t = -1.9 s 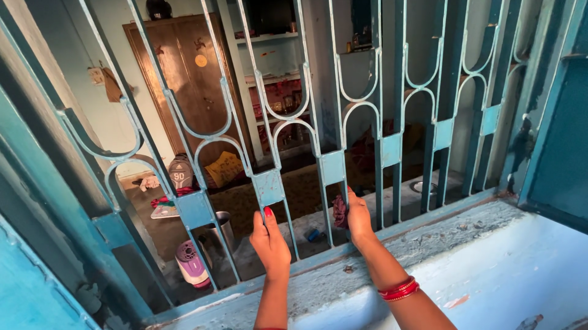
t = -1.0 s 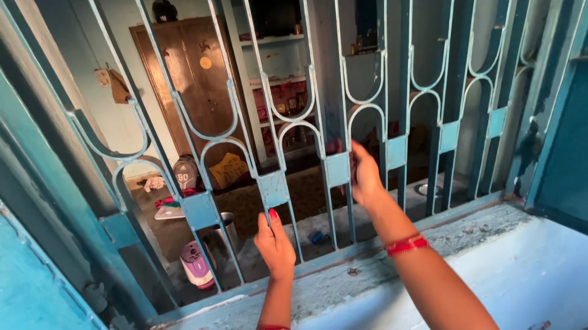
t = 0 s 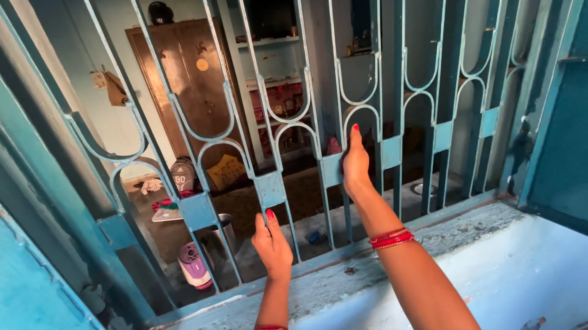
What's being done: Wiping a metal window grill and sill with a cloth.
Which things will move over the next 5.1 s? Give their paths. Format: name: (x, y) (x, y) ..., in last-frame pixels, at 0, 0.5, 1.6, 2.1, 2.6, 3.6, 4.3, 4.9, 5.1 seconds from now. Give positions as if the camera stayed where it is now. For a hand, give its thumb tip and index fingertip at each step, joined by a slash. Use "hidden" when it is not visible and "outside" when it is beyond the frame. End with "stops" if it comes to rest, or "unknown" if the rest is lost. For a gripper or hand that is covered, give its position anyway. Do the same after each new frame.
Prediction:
maroon cloth: (334, 147) (342, 187) (340, 207) (340, 214) (340, 223) (349, 180) (334, 147) (339, 198) (339, 202)
right hand: (356, 126)/(339, 128) (359, 150)/(339, 158) (358, 177)/(340, 197) (355, 185)/(342, 207) (348, 199)/(340, 213) (350, 148)/(333, 157) (348, 126)/(333, 130) (351, 163)/(340, 185) (350, 172)/(340, 192)

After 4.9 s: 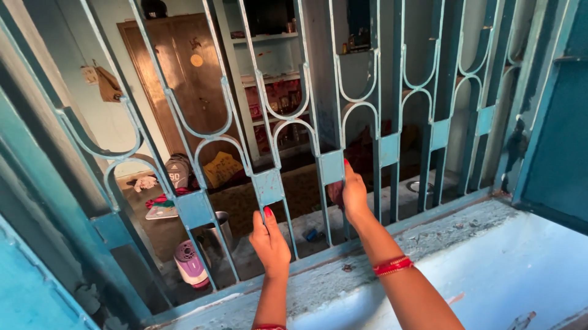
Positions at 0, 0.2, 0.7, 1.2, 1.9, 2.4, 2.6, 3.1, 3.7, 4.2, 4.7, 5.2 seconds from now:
maroon cloth: (336, 193) (337, 197) (338, 210) (338, 217) (344, 206) (340, 210) (341, 215) (340, 223) (341, 191) (330, 137) (331, 144) (333, 167)
right hand: (348, 159)/(337, 181) (347, 168)/(338, 188) (346, 184)/(339, 197) (342, 191)/(338, 207) (353, 188)/(344, 190) (350, 186)/(330, 192) (347, 185)/(335, 202) (346, 195)/(337, 215) (348, 162)/(332, 171) (340, 107)/(328, 123) (343, 124)/(328, 130) (347, 148)/(333, 155)

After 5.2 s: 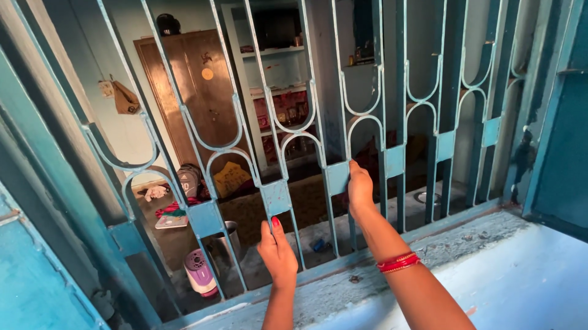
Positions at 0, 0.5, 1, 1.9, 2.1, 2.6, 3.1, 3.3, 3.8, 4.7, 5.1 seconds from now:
maroon cloth: (341, 179) (343, 200) (344, 204) (347, 226) (347, 228) (348, 224) (347, 221) (347, 226) (340, 155) (343, 201) (343, 206)
right hand: (355, 160)/(340, 168) (354, 166)/(338, 174) (354, 176)/(341, 190) (355, 201)/(348, 217) (356, 206)/(348, 220) (357, 205)/(350, 217) (359, 205)/(342, 209) (357, 202)/(344, 215) (346, 134)/(338, 146) (356, 166)/(340, 182) (356, 177)/(344, 197)

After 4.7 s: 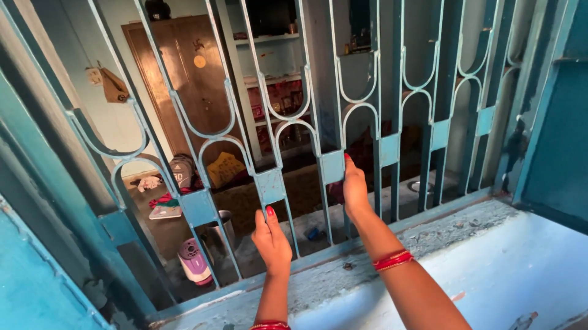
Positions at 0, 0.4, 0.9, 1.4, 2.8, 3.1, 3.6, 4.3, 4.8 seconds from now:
maroon cloth: (336, 192) (336, 197) (340, 218) (341, 215) (335, 152) (339, 205) (340, 214) (357, 203) (324, 200)
right hand: (350, 157)/(333, 173) (349, 167)/(337, 188) (350, 190)/(341, 212) (352, 195)/(346, 215) (348, 130)/(332, 148) (350, 174)/(341, 201) (348, 187)/(341, 208) (371, 193)/(355, 202) (328, 192)/(331, 190)

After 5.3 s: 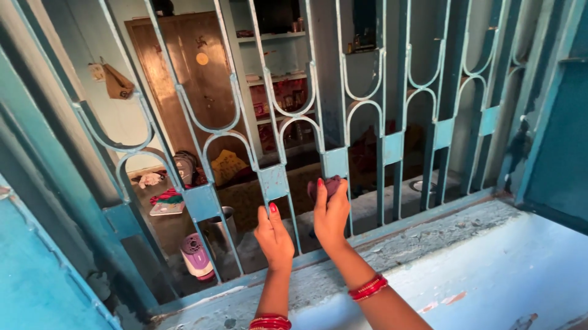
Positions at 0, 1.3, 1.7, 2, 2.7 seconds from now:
maroon cloth: (326, 188) (326, 219) (326, 221) (327, 223) (326, 202)
right hand: (322, 183)/(330, 180) (322, 214)/(325, 213) (323, 217)/(329, 214) (324, 222)/(333, 220) (325, 192)/(328, 186)

